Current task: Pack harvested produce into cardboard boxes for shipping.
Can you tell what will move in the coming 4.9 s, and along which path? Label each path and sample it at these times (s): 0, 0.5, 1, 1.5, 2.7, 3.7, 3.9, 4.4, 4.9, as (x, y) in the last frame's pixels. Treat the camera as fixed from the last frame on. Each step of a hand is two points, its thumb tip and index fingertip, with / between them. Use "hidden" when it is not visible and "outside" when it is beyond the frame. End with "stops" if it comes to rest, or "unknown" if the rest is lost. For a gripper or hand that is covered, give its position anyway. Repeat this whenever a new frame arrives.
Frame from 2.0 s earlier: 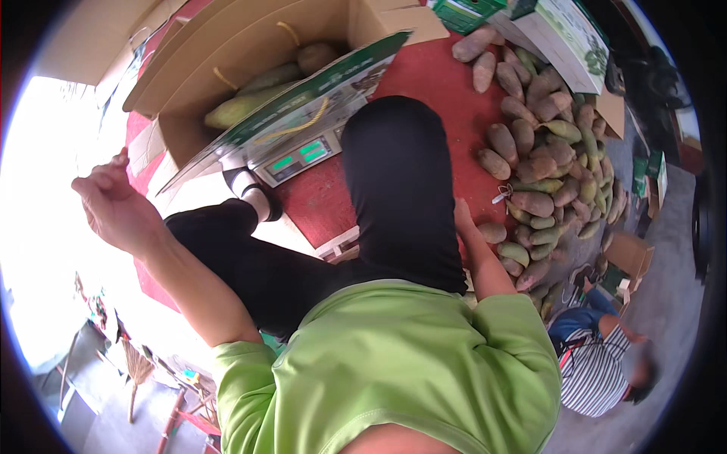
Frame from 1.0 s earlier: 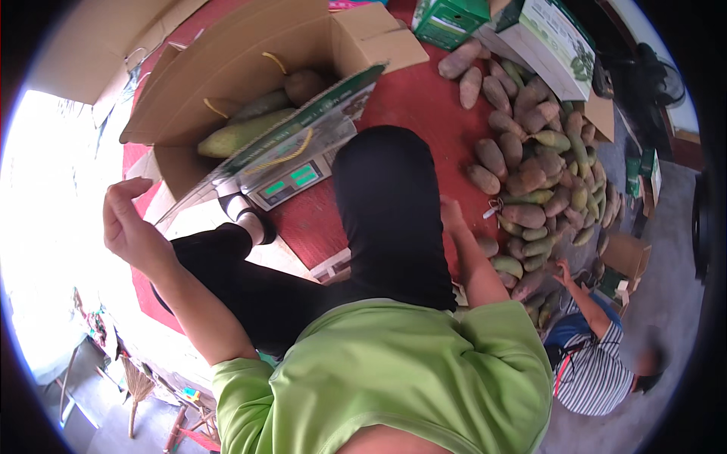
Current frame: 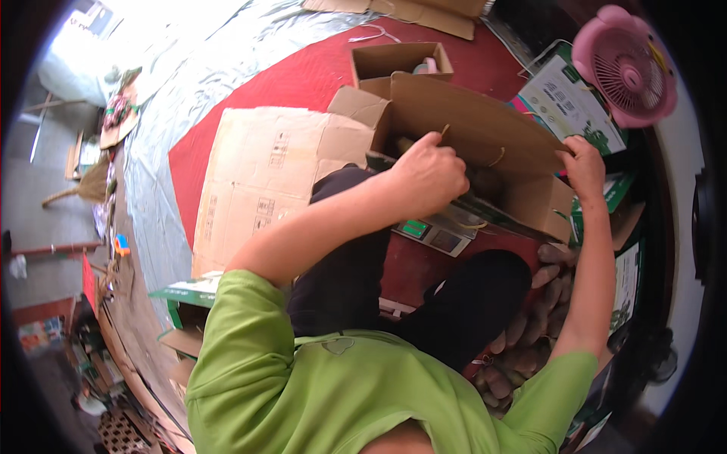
green and white cardboard radish box: (466, 165) (348, 130) (187, 223) (212, 277) stops
green and white cardboard radish box: (622, 289) (622, 289) (622, 289) (622, 289) (622, 289) (622, 289) (622, 289) (620, 289) (607, 299)
left hand: (440, 191)/(441, 190) (280, 155)/(273, 150) (165, 253)/(164, 254) (166, 274)/(171, 263) (458, 250)/(475, 245) (403, 225)/(413, 214) (398, 223)/(407, 212) (407, 226)/(410, 218) (419, 233)/(423, 225)
right hand: (559, 152)/(561, 145) (431, 36)/(437, 30) (243, 178)/(247, 176) (235, 216)/(240, 208) (462, 314)/(462, 312) (536, 279)/(535, 276) (575, 271)/(576, 270) (591, 269)/(601, 264) (547, 276)/(553, 274)

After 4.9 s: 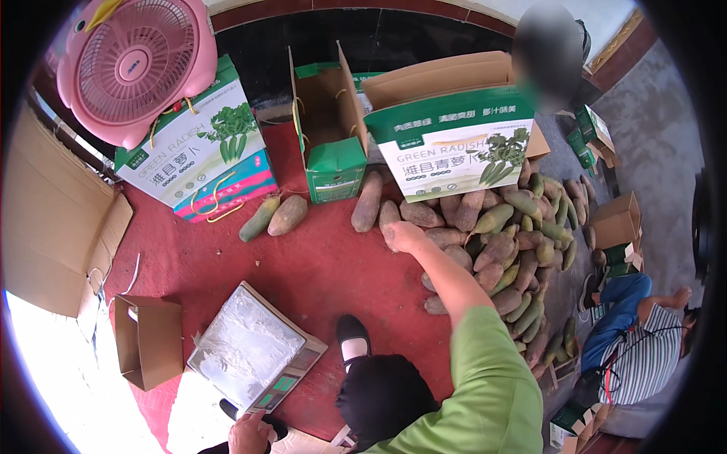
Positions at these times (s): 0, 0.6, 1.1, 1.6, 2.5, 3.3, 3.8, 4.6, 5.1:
green and white cardboard radish box: (452, 136) (430, 129) (436, 128) (446, 129) (458, 122) (489, 249) (353, 308) (198, 398) (215, 389)
left hand: (267, 430)/(264, 416) (273, 425)/(265, 414) (274, 425)/(269, 410) (276, 424)/(271, 407) (278, 432)/(272, 413) (265, 436)/(256, 421) (238, 442)/(208, 426) (210, 453)/(209, 443) (224, 449)/(222, 440)
right hand: (388, 234)/(389, 220) (426, 144)/(429, 112) (410, 167)/(414, 138) (444, 157)/(439, 141) (461, 141)/(486, 114) (585, 245)/(573, 213) outside/(400, 386) (192, 351)/(195, 313) (277, 317)/(272, 286)

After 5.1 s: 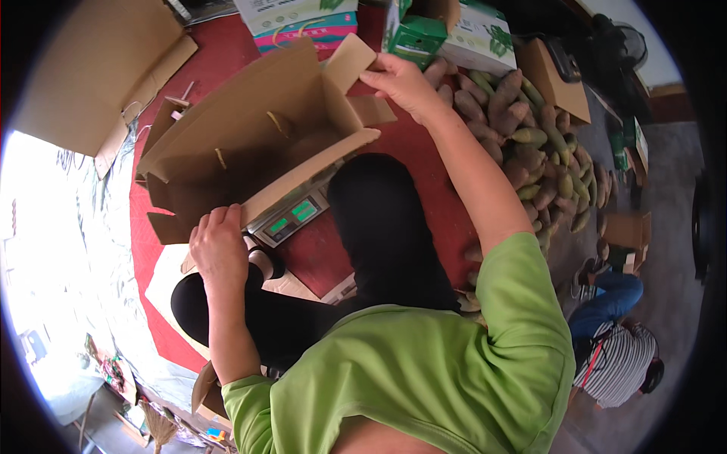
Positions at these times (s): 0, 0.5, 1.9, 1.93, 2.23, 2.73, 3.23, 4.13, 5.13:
green and white cardboard radish box: (259, 148) (272, 148) (256, 159) (255, 161) (262, 149) (260, 158) (251, 162) (263, 167) (242, 168)
green radish: (512, 265) (512, 265) (512, 265) (513, 265) (507, 263) (487, 131) (260, 146) hidden hidden
left hand: (233, 222)/(236, 209) (231, 222)/(233, 204) (207, 228)/(204, 221) (210, 228)/(207, 221) (215, 235)/(218, 219) (225, 233)/(228, 218) (231, 237)/(233, 223) (222, 234)/(225, 215) (196, 229)/(189, 223)
right hand: (364, 76)/(362, 64) (446, 234)/(446, 232) (499, 258)/(495, 265) (500, 259)/(495, 265) (498, 260)/(493, 265) (484, 163)/(489, 140) (325, 127)/(295, 109) (426, 94)/(417, 78) (478, 264)/(489, 260)

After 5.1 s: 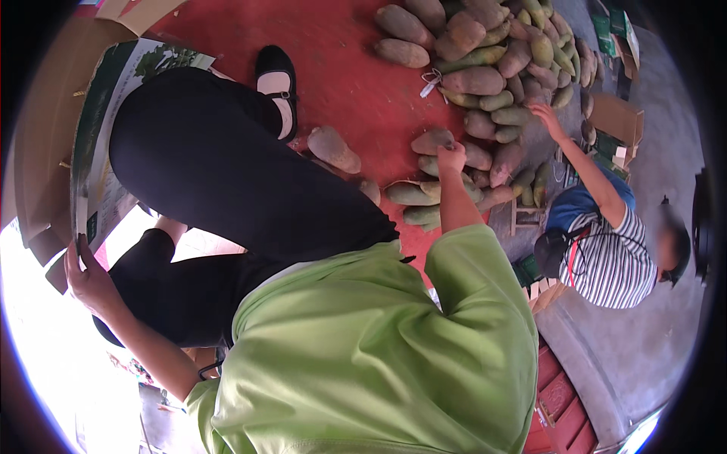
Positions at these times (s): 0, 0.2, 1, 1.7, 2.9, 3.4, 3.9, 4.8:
green and white cardboard radish box: (97, 148) (93, 143) (91, 130) (74, 173) (93, 151) (98, 139) (95, 138) (87, 148)
brown dirt-covered radish: (432, 142) (427, 145) (411, 103) (74, 130) hidden hidden hidden (79, 187)
brown dirt-covered radish: (334, 149) (334, 149) (334, 149) (334, 149) (334, 149) (334, 149) (334, 145) outside
left hand: (80, 241)/(75, 237) (81, 242)/(76, 237) (94, 244)/(88, 224) (102, 240)/(93, 228) (85, 230)/(75, 211) (79, 237)/(65, 228) (77, 242)/(64, 234) (94, 257)/(86, 230)
right hand: (437, 146)/(451, 141) (437, 136)/(455, 139) (410, 104)/(427, 97) (105, 103)/(72, 106) unknown

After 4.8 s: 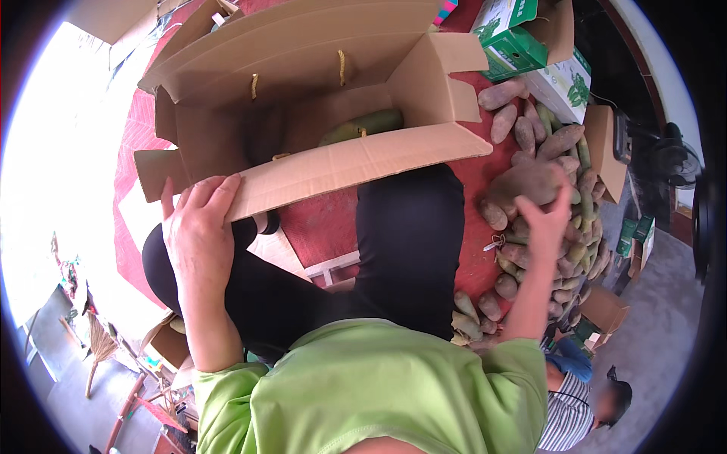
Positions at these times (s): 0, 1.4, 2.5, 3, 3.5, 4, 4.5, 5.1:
green and white cardboard radish box: (312, 113) (318, 91) (289, 81) (280, 74) (295, 91) (312, 85) (312, 106) (299, 121)
brown dirt-covered radish: (525, 185) hidden hidden hidden hidden hidden hidden (295, 126)
long green radish: (467, 325) (467, 325) (467, 325) (463, 321) (454, 321) (462, 320) (482, 268) (502, 89)
left hand: (215, 206)/(234, 176) (206, 172)/(212, 157) (189, 155)/(185, 146) (183, 154)/(179, 145) (191, 161)/(189, 152) (206, 185)/(218, 161) (215, 199)/(230, 171) (221, 201)/(237, 174)
right hand: (518, 199)/(551, 166) (437, 249)/(438, 242) (409, 294)/(408, 291) (425, 301)/(428, 294) (434, 311)/(433, 307) (446, 312)/(447, 313) (516, 264)/(510, 271) (667, 116)/(633, 71)

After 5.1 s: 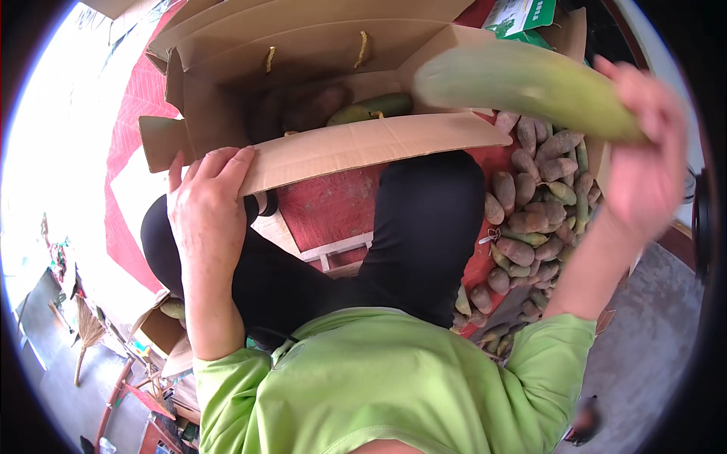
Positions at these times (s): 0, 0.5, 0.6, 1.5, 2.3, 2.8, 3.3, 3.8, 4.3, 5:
green and white cardboard radish box: (318, 96) (313, 102) (317, 96) (297, 93) (328, 80) (325, 88) (315, 89) (325, 90) (290, 92) (304, 87)
long green radish: (525, 86) (354, 98) (354, 98) (354, 98) (354, 98) (354, 98) (354, 98) (354, 98) hidden hidden
green radish: (462, 300) (462, 300) (462, 300) hidden (465, 276) (577, 189) (421, 41) (309, 93) hidden hidden
left hand: (228, 176)/(248, 148) (220, 179)/(242, 147) (218, 180)/(240, 148) (198, 160)/(211, 138) (217, 179)/(237, 146) (223, 181)/(244, 149) (236, 188)/(246, 151) (225, 176)/(243, 149) (203, 159)/(216, 135) (194, 154)/(203, 137)
right hand: (674, 130)/(650, 89) (350, 70)/(337, 53) (454, 48)/(439, 30) (441, 289)/(454, 275) (469, 274)/(480, 261) (596, 227)/(617, 214) (487, 51)/(492, 8) (552, 107)/(545, 80) (458, 269)/(457, 263) (409, 300)/(410, 292)

